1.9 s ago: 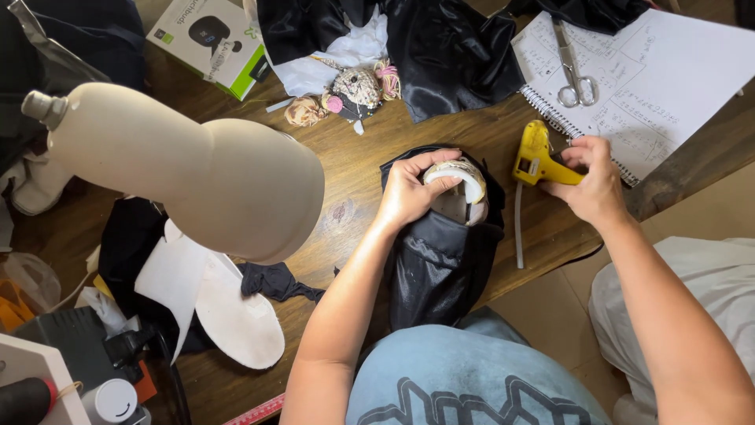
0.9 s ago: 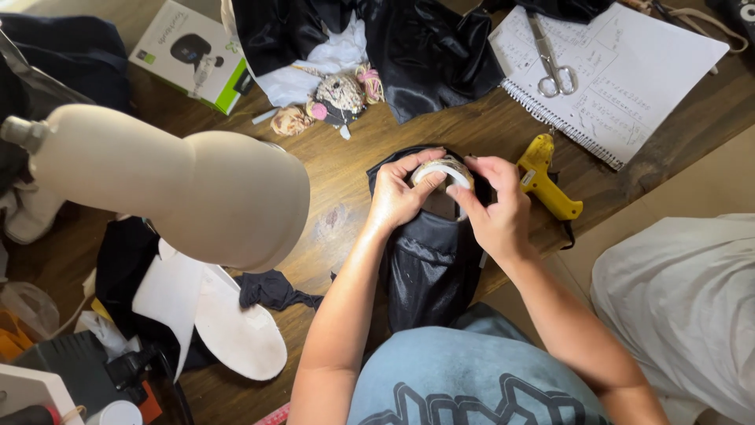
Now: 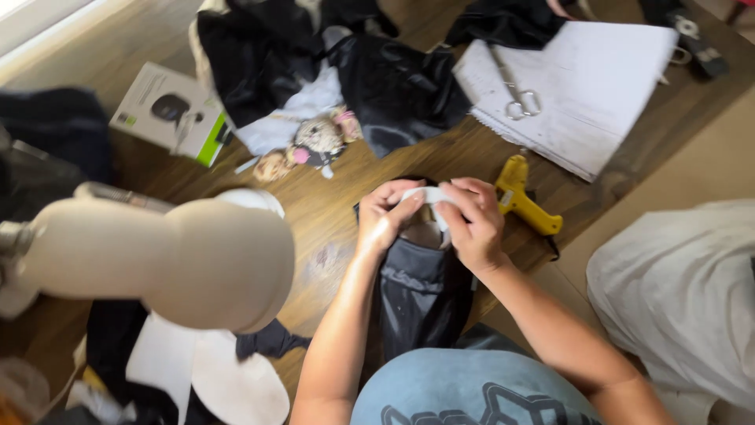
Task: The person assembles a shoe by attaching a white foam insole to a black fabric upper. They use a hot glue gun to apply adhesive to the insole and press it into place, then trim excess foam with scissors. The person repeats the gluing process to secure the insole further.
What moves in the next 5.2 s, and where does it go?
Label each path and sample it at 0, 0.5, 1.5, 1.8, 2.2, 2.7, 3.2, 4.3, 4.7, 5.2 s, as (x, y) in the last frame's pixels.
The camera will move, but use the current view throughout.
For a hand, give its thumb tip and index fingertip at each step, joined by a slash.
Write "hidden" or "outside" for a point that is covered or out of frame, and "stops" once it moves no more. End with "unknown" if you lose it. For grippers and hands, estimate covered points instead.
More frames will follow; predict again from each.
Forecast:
left hand: (422, 198)/(417, 185) (407, 190)/(408, 183) (378, 183)/(400, 178) (397, 204)/(397, 177) (413, 223)/(387, 176) (421, 208)/(419, 200) (427, 196)/(428, 186) (454, 211)/(463, 187) (456, 204)/(468, 183) (459, 199)/(465, 174)
right hand: (438, 201)/(443, 191) (431, 197)/(434, 175) (406, 211)/(390, 170) (409, 197)/(388, 169) (409, 217)/(384, 173) (426, 211)/(448, 158) (437, 202)/(448, 181) (443, 209)/(453, 202) (447, 206)/(452, 199) (439, 208)/(461, 224)

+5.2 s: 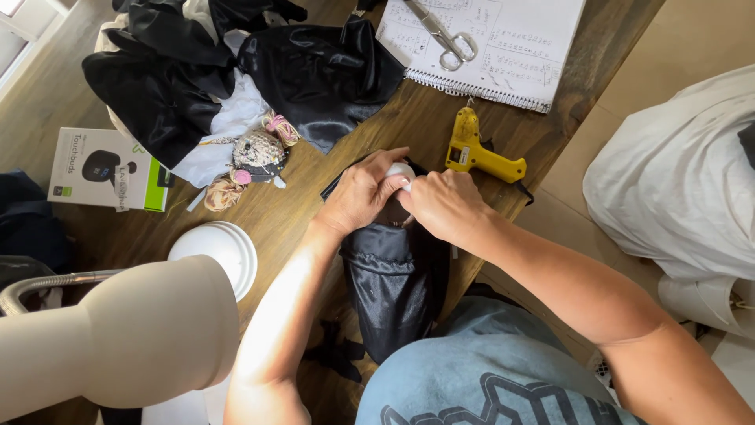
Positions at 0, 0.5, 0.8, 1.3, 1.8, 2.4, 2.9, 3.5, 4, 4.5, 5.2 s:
black fabric shoe with white foam lining: (394, 262) (393, 255) (396, 256) (397, 255) (395, 253) (393, 250) (386, 254) (397, 248) (393, 259) (415, 198) (373, 212)
left hand: (411, 176)/(411, 147) (410, 164)/(417, 150) (399, 148)/(414, 152) (385, 159)/(379, 107) (389, 157)/(400, 125) (383, 141)/(393, 124) (366, 188)/(353, 177) (376, 184)/(365, 169) (394, 176)/(398, 148) (341, 193)/(337, 175) (302, 227)/(289, 219)
right hand: (396, 190)/(425, 198) (397, 187)/(437, 199) (417, 170)/(423, 161) (388, 181)/(427, 180) (391, 192)/(427, 174) (390, 185)/(413, 170) (405, 192)/(400, 161) (386, 170)/(375, 161) (396, 198)/(419, 182) (368, 244)/(372, 194) (332, 235)/(336, 231)

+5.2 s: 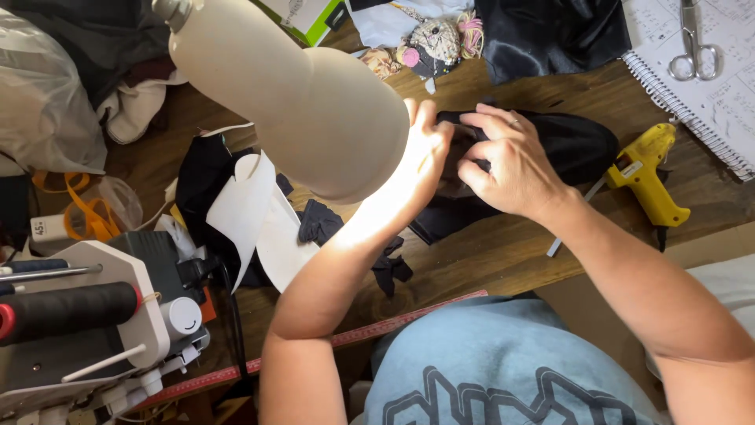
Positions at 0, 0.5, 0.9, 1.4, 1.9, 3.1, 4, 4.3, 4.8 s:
left hand: (448, 137)/(441, 122) (442, 147)/(436, 153) (433, 141)/(446, 139) (430, 131)/(427, 131) (441, 134)/(437, 145) (420, 146)/(417, 138) (440, 143)/(426, 138) (418, 138)/(418, 134) (417, 133)/(418, 133)
right hand: (463, 163)/(465, 162) (445, 154)/(453, 150) (430, 143)/(437, 143) (444, 150)/(446, 151) (445, 148)/(445, 151) (436, 141)/(439, 149) (430, 138)/(439, 148) (438, 139)/(446, 150) (437, 139)/(443, 149)

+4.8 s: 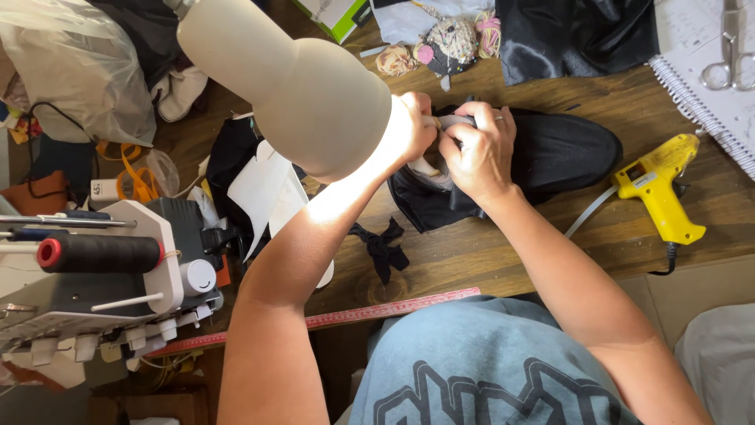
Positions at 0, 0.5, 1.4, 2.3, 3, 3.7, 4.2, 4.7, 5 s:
black fabric shoe with white foam lining: (517, 158) (517, 159) (482, 188) (474, 190) (451, 201) (456, 190) (451, 188) (443, 179) (447, 180)
silver metal scissors: (730, 50) (730, 50) (730, 50) (730, 50) (730, 50) (724, 41) outside (591, 163) (609, 198)
left hand: (424, 124)/(426, 124) (425, 136)/(422, 127) (465, 105)/(468, 93) (458, 103)/(452, 82) (459, 119)/(450, 116) (490, 159)/(473, 151) (485, 157)/(464, 130) (491, 140)/(489, 136) (510, 156)/(499, 145)
right hand: (444, 132)/(450, 142) (443, 132)/(450, 141) (482, 142)/(487, 112) (484, 127)/(490, 110) (538, 102)/(543, 92) (707, 79)/(746, 52) outside (622, 193)/(619, 197) (651, 228)/(642, 246)

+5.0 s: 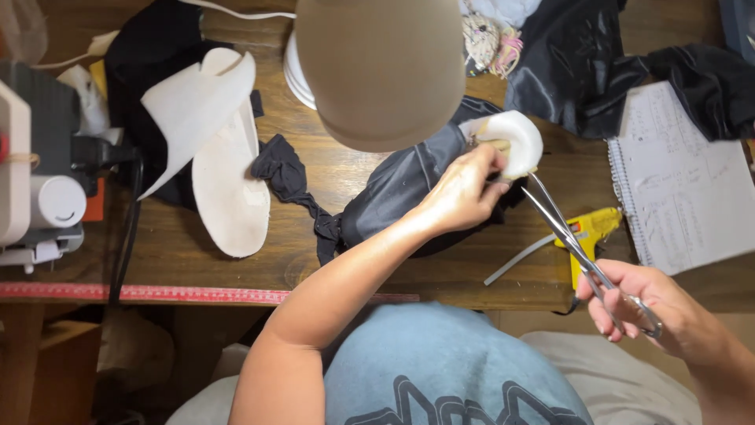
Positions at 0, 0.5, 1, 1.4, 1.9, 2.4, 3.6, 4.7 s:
black fabric shoe with white foam lining: (434, 187) (433, 196) (433, 196) (431, 197) (431, 198) (431, 199) (436, 201) (449, 207)
silver metal scissors: (586, 257) (559, 241) (555, 244) (546, 239) (546, 242) (542, 243) (524, 227) (519, 283)
left hand: (505, 187)/(501, 172) (503, 183)/(493, 158) (500, 174)/(496, 156) (497, 172)/(494, 158) (496, 177)/(498, 158) (493, 169)/(493, 155) (503, 179)/(505, 167) (520, 150)/(529, 105)
right hand: (613, 294)/(583, 301) (581, 276)/(553, 282) (571, 280)/(550, 285) (550, 270)/(541, 278) (556, 279)/(543, 285) (550, 269)/(537, 278) (515, 235)/(516, 267) (504, 329)/(497, 317)

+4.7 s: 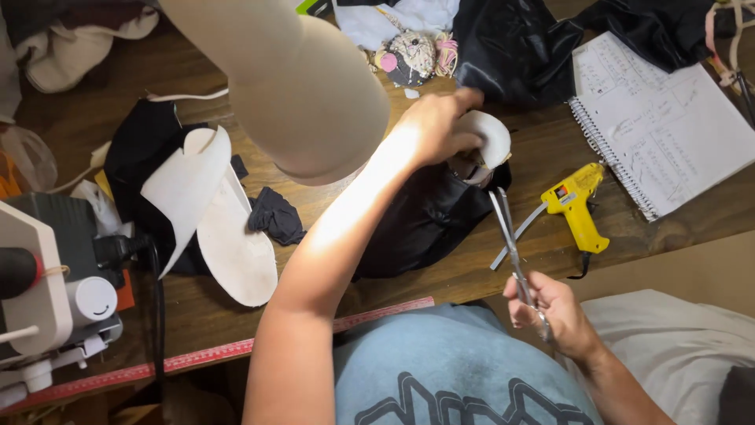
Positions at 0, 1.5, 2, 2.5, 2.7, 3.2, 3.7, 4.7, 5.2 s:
black fabric shoe with white foam lining: (432, 208) (477, 187) (465, 196) (461, 197) (460, 198) (474, 196) (460, 199) (475, 185) (480, 183)
silver metal scissors: (516, 260) (449, 203) (434, 249) (442, 255) (444, 252) (437, 223) (424, 226) (406, 212) (410, 207)
left hand: (478, 137)/(473, 95) (429, 114)/(466, 83) (399, 170)/(403, 160) (406, 173)/(398, 155) (410, 161)/(397, 147) (418, 138)/(411, 147) (406, 130)/(414, 135) (422, 115)/(397, 113) (411, 118)/(397, 111)
right hand: (515, 307)/(508, 297) (460, 200)/(438, 237) (425, 263)/(436, 292) (433, 267)/(444, 296) (435, 268)/(447, 296) (424, 250)/(441, 267) (404, 242)/(421, 263) (414, 221)/(390, 242) (418, 212)/(393, 239)

